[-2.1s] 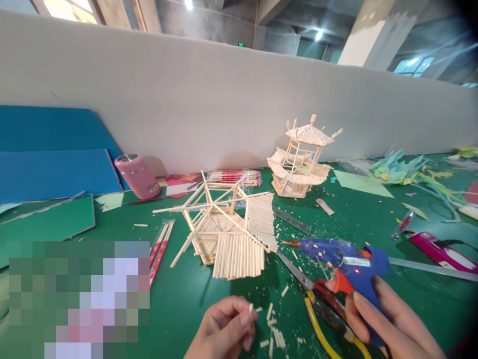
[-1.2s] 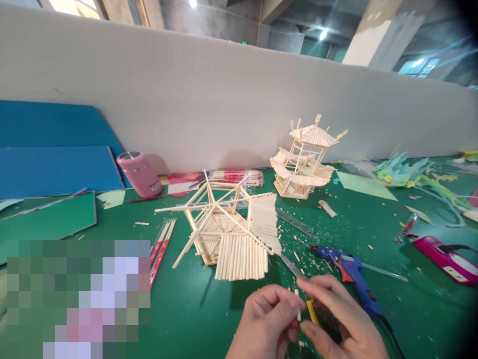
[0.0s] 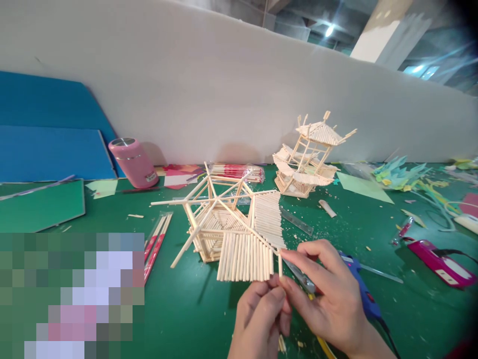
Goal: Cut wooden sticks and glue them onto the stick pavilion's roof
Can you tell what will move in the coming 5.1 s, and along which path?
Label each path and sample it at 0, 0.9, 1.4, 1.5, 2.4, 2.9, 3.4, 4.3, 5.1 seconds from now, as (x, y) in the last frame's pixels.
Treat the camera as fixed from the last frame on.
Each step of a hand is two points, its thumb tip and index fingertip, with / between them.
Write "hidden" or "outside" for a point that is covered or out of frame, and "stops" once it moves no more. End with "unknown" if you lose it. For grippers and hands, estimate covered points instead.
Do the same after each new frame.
left hand: (282, 288)/(286, 305) (270, 277)/(286, 297) (270, 271)/(284, 278) (272, 271)/(284, 276) (274, 272)/(285, 294) (274, 269)/(283, 281) (272, 269)/(281, 289) (273, 270)/(283, 297) outside
right hand: (290, 276)/(283, 253) (286, 273)/(278, 252) (285, 276)/(283, 255) (288, 273)/(283, 262) (286, 275)/(275, 263) (288, 279)/(281, 265) (286, 274)/(278, 267) (284, 274)/(276, 264) (338, 312)/(324, 316)

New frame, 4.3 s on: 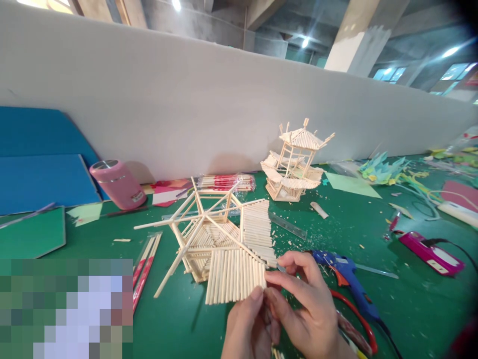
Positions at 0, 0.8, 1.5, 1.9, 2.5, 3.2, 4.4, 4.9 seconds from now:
left hand: (264, 286)/(276, 315) outside outside unknown
right hand: (276, 288)/(266, 279) (335, 322)/(321, 328) (324, 355)/(318, 331) unknown

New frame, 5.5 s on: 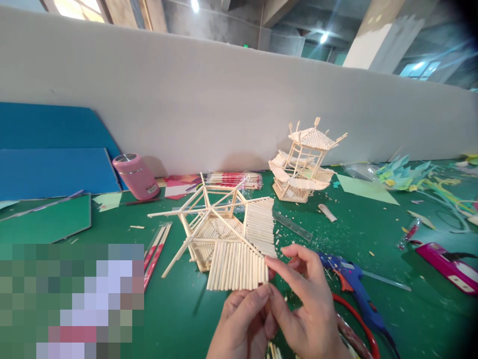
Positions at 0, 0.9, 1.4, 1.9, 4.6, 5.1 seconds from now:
short wooden stick: (267, 271) (274, 296) (271, 315) (268, 295) (267, 308) (266, 307)
left hand: (270, 287)/(272, 308) (270, 292)/(275, 309) (276, 311)/(274, 324) (276, 296)/(274, 301) (263, 316)/(270, 315) (263, 317)/(271, 316)
right hand: (277, 287)/(268, 261) (282, 303)/(274, 285) (333, 326)/(326, 305) (355, 306)/(356, 289) unknown

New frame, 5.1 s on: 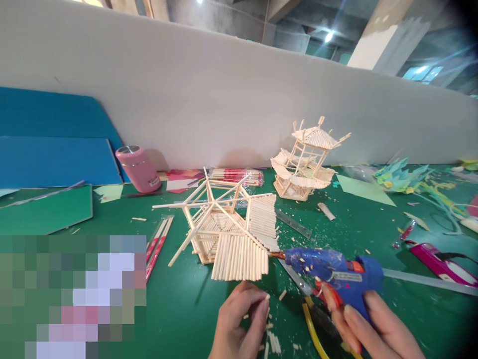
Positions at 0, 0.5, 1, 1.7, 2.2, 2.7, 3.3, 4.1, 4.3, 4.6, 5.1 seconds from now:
short wooden stick: (267, 297) (268, 297) (269, 299) (282, 298) (287, 299) (272, 263) stops
left hand: (264, 307)/(272, 305) (264, 308)/(272, 307) (267, 307)/(273, 310) (286, 293)/(285, 302) (289, 296)/(290, 305) (270, 281)/(271, 298) (259, 270)/(266, 288) (263, 272)/(271, 293) stops

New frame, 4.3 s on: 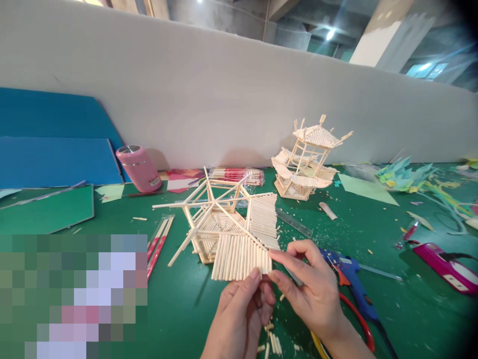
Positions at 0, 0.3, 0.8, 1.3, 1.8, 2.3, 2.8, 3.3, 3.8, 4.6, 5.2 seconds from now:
short wooden stick: hidden hidden hidden hidden (286, 297) (286, 297) (286, 300) hidden hidden (298, 292) (290, 283)
left hand: (263, 270)/(271, 290) (265, 273)/(272, 292) (263, 272)/(271, 294) (264, 272)/(272, 294) (270, 281)/(278, 286) (239, 321)/(246, 321) (248, 333)/(253, 340) (270, 324)/(274, 338) (275, 310)/(284, 319) (300, 297)/(306, 318) (292, 282)/(292, 319)
right hand: (277, 272)/(270, 253) (277, 274)/(272, 253) (277, 274)/(269, 256) (277, 273)/(271, 253) (303, 270)/(295, 254) (316, 295)/(313, 284) (293, 299)/(283, 298) (298, 298)/(285, 301) (290, 292)/(286, 302) (301, 303)/(292, 288) (300, 292)/(291, 285)

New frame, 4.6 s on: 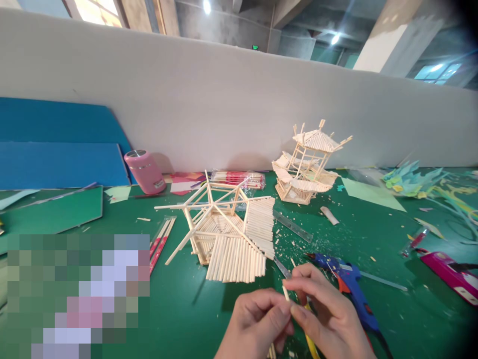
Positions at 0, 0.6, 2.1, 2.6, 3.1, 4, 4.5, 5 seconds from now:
short wooden stick: (286, 294) (279, 285) (265, 267) (269, 281) (282, 304) (283, 310) (278, 311) (280, 292)
left hand: (291, 301)/(298, 322) (284, 285)/(283, 323) (270, 277)/(271, 310) (280, 287)/(282, 313) (284, 311)/(284, 339) (289, 317)/(288, 341) (283, 312)/(285, 328) (278, 296)/(284, 308)
right hand: (293, 307)/(285, 292) (293, 296)/(284, 288) (276, 277)/(273, 277) (281, 288)/(285, 306) (285, 299)/(284, 307) (287, 304)/(284, 315) (286, 319)/(279, 306) (286, 303)/(279, 287)

